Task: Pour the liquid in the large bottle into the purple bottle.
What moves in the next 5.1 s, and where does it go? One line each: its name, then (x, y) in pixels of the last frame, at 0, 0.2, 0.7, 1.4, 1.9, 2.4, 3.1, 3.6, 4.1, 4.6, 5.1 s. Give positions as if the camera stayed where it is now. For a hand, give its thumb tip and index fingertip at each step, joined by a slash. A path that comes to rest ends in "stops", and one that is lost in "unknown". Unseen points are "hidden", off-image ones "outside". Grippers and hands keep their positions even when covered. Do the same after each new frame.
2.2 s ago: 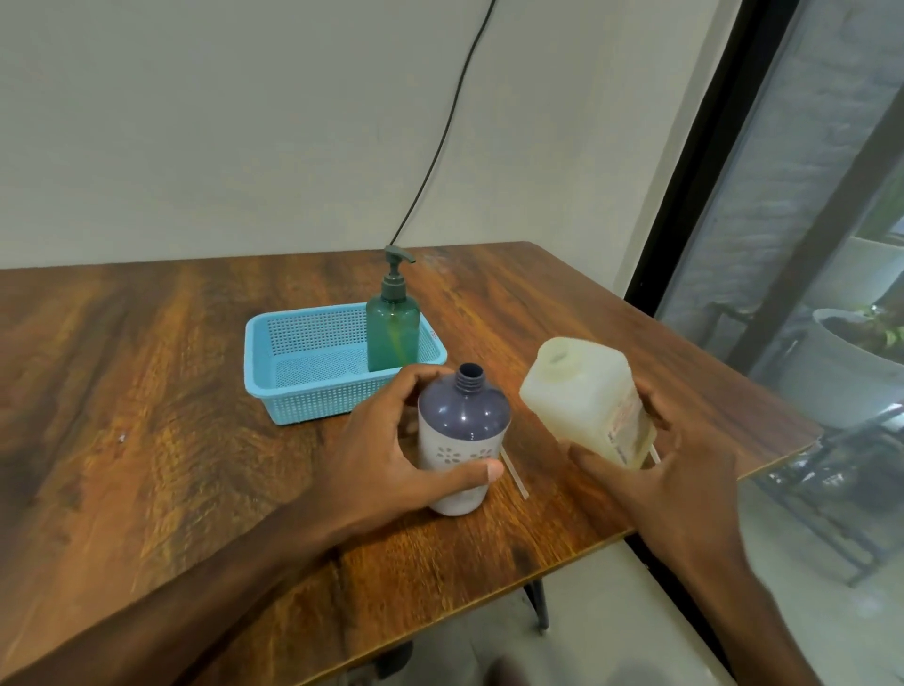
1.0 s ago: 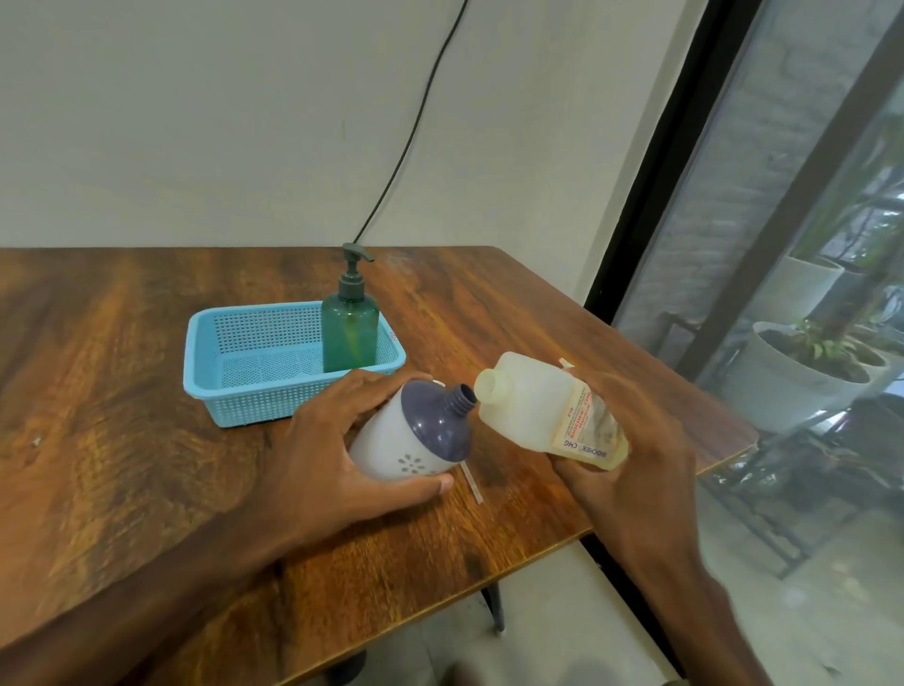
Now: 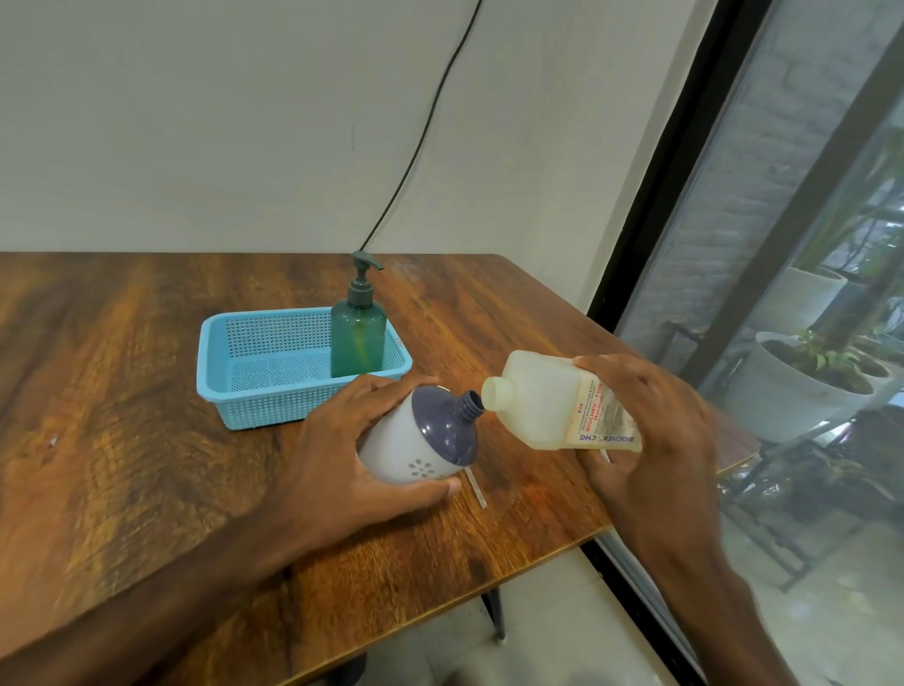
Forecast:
large translucent white bottle: (562, 403) (562, 400) (563, 396) (565, 394) (562, 392) (564, 388) (561, 385) stops
right hand: (571, 445)/(590, 364) (572, 442)/(591, 361) (575, 433)/(588, 351) (581, 429)/(587, 347) (583, 429)/(584, 343) (582, 425)/(584, 342) (580, 422)/(580, 339) (579, 419)/(578, 338) (576, 417)/(575, 335) stops

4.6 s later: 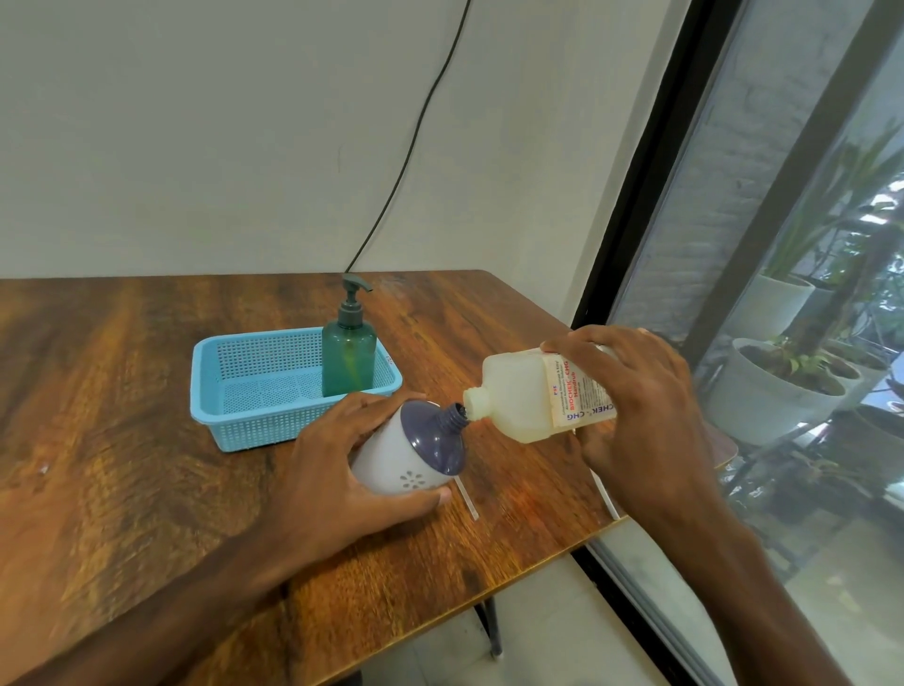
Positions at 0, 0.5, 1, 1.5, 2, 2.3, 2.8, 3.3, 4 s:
large translucent white bottle: (544, 393) (543, 391) (544, 390) (541, 387) (537, 384) (536, 381) (533, 377) (528, 370) (523, 363)
left hand: (452, 509)/(427, 408) (452, 509)/(430, 408) (451, 508)/(431, 409) (453, 509)/(431, 406) (449, 508)/(429, 407) (449, 503)/(428, 408) (446, 497)/(417, 402) stops
right hand: (566, 422)/(556, 347) (565, 422)/(552, 349) (566, 421)/(550, 345) (560, 416)/(545, 340) (559, 411)/(542, 333) (556, 410)/(538, 332) (557, 406)/(529, 325) (550, 395)/(518, 318) (540, 378)/(505, 306)

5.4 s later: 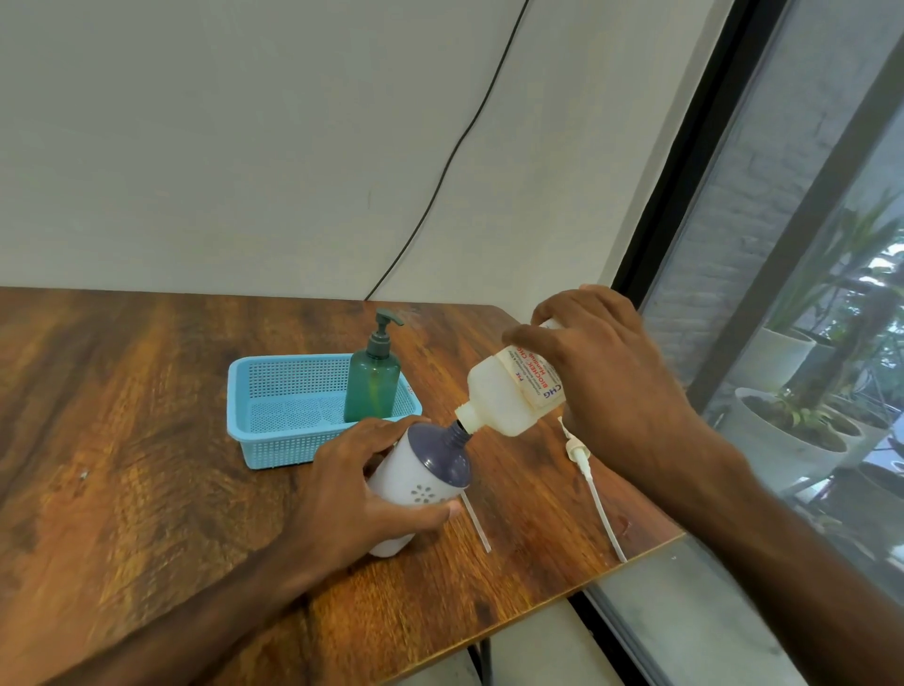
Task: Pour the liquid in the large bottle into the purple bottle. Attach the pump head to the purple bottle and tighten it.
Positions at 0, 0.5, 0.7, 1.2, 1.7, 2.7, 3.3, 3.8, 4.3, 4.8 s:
purple and white bottle: (418, 477) (418, 477) (418, 478) (417, 477) (417, 477) (407, 471) stops
large translucent white bottle: (524, 382) (515, 377) (511, 376) (506, 372) (505, 372) (540, 426) (526, 411) stops
white pump head with short tube: (470, 512) (470, 512) (470, 512) (470, 512) (470, 512) (470, 512) (470, 512) (470, 512) (455, 477) (476, 382)
left hand: (461, 516)/(433, 438) (458, 514)/(431, 432) (456, 514)/(430, 434) (457, 514)/(432, 436) (457, 516)/(429, 436) (443, 503)/(413, 422) (445, 500)/(407, 414) (445, 487)/(404, 418) stops
right hand: (536, 391)/(493, 321) (526, 385)/(479, 319) (524, 382)/(478, 319) (513, 381)/(472, 315) (511, 383)/(469, 314) (517, 457)/(560, 403) (497, 454)/(552, 415) (474, 479)/(476, 464) (441, 477)/(445, 458) (475, 391)/(486, 345)

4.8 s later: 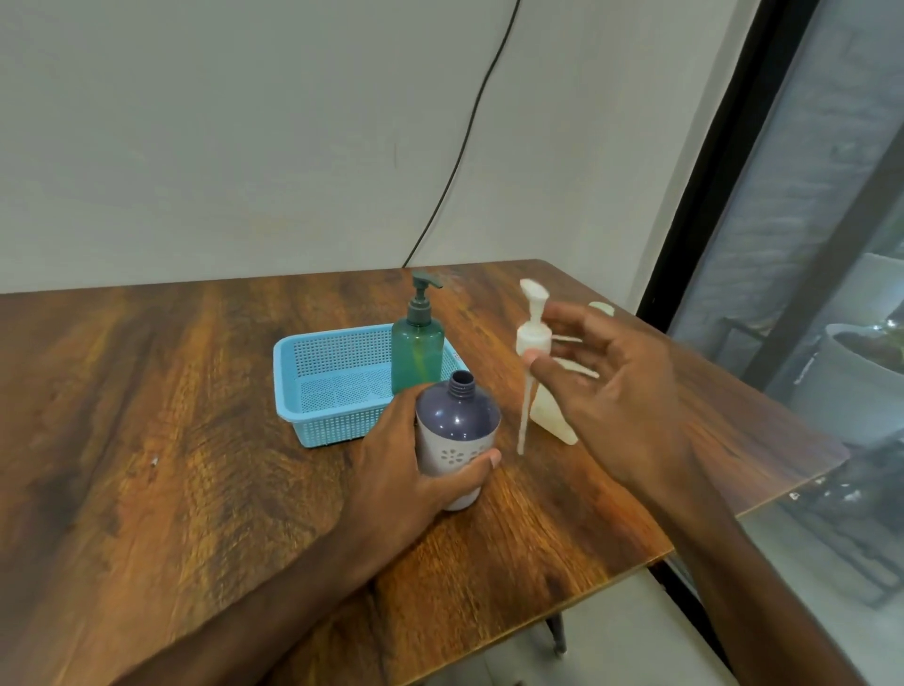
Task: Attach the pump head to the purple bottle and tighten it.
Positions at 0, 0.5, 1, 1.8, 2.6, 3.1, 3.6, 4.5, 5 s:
purple and white bottle: (456, 438) (455, 439) (454, 445) (499, 450) stops
white pump head with short tube: (533, 347) (470, 237) (456, 367) (603, 352) (515, 379) (524, 377) (541, 380) (541, 389) (548, 390)
left hand: (500, 457)/(455, 394) (496, 458)/(455, 397) (494, 458)/(457, 394) (523, 379)/(506, 364) (496, 398)/(517, 372) (514, 388)/(503, 338) (536, 393)/(513, 356) (523, 386)/(528, 372) (531, 386)/(521, 378)
right hand: (528, 354)/(537, 302) (478, 265)/(487, 215) (444, 413)/(467, 357) (491, 444)/(504, 395) (493, 438)/(506, 385) (495, 438)/(509, 386) (491, 437)/(503, 390) stops

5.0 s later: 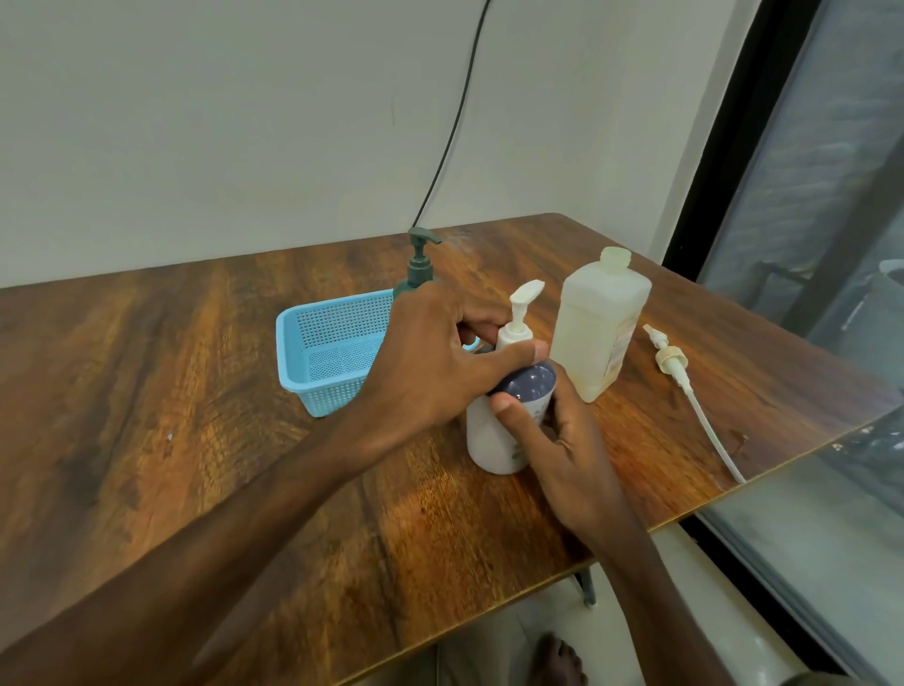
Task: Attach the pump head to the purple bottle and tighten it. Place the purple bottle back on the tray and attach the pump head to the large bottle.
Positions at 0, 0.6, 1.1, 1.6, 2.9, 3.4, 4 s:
purple and white bottle: (507, 413) (509, 412) (512, 411) (365, 324) (341, 329) stops
white pump head with short tube: (517, 322) (518, 328) (518, 329) (346, 220) (335, 266) stops
green pump bottle: (418, 283) (418, 283) (418, 283) (418, 283) (418, 283) (418, 283) (408, 311)
left hand: (540, 341)/(529, 333) (527, 351)/(521, 334) (552, 436)/(505, 362) (410, 338)/(353, 279) (362, 345)/(339, 290) (367, 330)/(333, 275) (365, 318)/(335, 273)
right hand: (502, 401)/(512, 351) (504, 403)/(515, 348) (578, 371)/(523, 365) (477, 393)/(463, 391) (433, 441)/(426, 434) (431, 310)/(464, 290) (405, 306)/(404, 273)

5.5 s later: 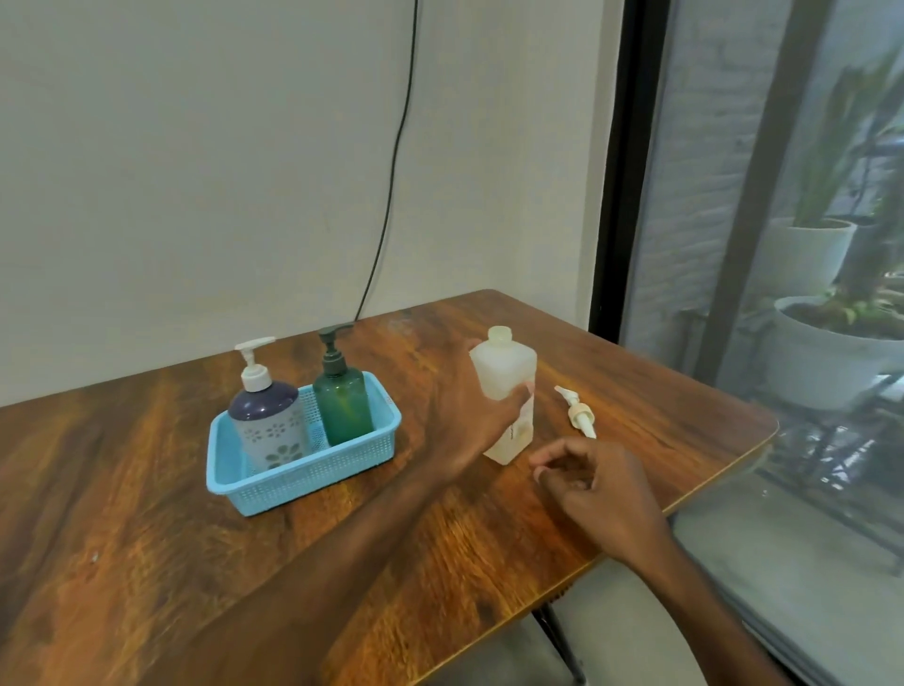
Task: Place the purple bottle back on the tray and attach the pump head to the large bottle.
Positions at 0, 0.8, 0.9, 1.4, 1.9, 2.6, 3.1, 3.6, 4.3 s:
large translucent white bottle: (504, 396) (452, 446) (450, 446) (453, 447) (453, 447) (450, 451) (444, 452) (447, 453) (453, 446)
white pump head with long tube: (583, 421) (574, 418) (560, 426) (463, 271) (423, 179) (447, 365) (445, 362) (445, 362) (452, 357)
left hand: (528, 383)/(476, 338) (483, 447)/(429, 381) (479, 448)/(429, 386) (478, 464)/(430, 408) (474, 468)/(429, 406) (480, 464)/(429, 405) (429, 419)/(394, 369) (474, 381)/(449, 344) (481, 373)/(455, 341)
right hand: (540, 472)/(531, 466) (550, 411)/(559, 401) (539, 423)/(540, 414) (461, 250)/(466, 225) (426, 154)/(435, 123) (440, 391)/(458, 356) (436, 391)/(473, 346) (427, 444)/(459, 378) (438, 444)/(462, 376)

